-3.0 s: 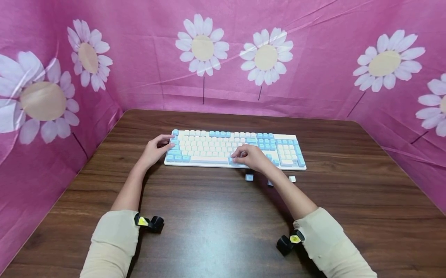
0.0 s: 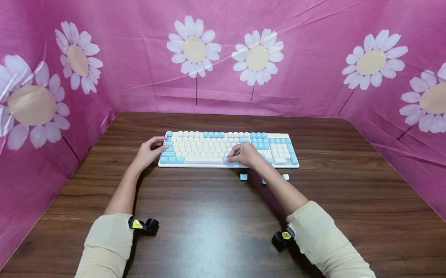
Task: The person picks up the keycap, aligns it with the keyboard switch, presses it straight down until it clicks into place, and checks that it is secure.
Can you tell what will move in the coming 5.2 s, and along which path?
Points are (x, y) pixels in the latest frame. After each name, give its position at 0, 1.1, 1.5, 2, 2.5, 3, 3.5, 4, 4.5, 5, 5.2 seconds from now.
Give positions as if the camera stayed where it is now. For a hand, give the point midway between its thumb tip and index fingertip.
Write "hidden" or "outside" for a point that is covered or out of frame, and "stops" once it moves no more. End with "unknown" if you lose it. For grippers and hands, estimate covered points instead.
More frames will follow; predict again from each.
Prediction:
right hand: (231, 161) (232, 162) (232, 162) (232, 161) (237, 161) (244, 164) (251, 168) (250, 174) (247, 178) stops

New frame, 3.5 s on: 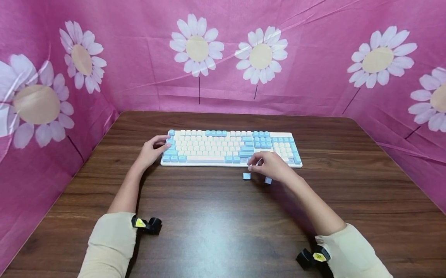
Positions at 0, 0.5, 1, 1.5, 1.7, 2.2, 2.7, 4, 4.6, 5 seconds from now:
light blue keycap: (247, 176) (247, 176) (246, 176) (246, 177) (246, 177) (246, 176) (246, 176) (245, 169) (245, 166) (245, 163)
right hand: (253, 168) (252, 174) (250, 178) (250, 180) (250, 181) (249, 179) (249, 179) (248, 172) (249, 167) (249, 164)

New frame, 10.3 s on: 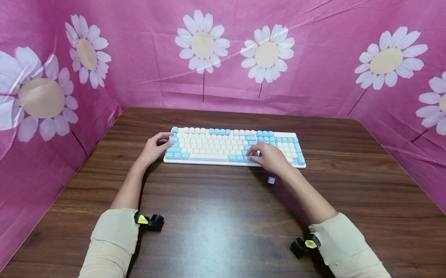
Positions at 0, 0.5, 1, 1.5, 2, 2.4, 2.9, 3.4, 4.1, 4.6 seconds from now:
right hand: (252, 158) (252, 159) (252, 159) (254, 161) (254, 160) (254, 159) (257, 158) (266, 160) (277, 171) (278, 180)

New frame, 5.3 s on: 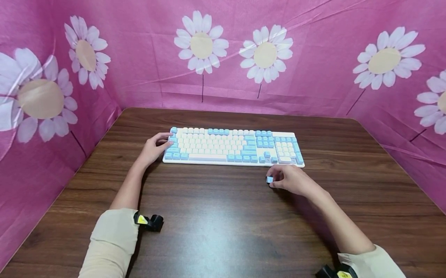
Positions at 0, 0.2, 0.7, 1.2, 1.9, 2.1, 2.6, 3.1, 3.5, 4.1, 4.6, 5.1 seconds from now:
small light blue keycap: (270, 180) (270, 180) (268, 176) (268, 168) (268, 161) stops
right hand: (275, 183) (275, 183) (273, 179) (273, 171) (273, 162) (273, 161) stops

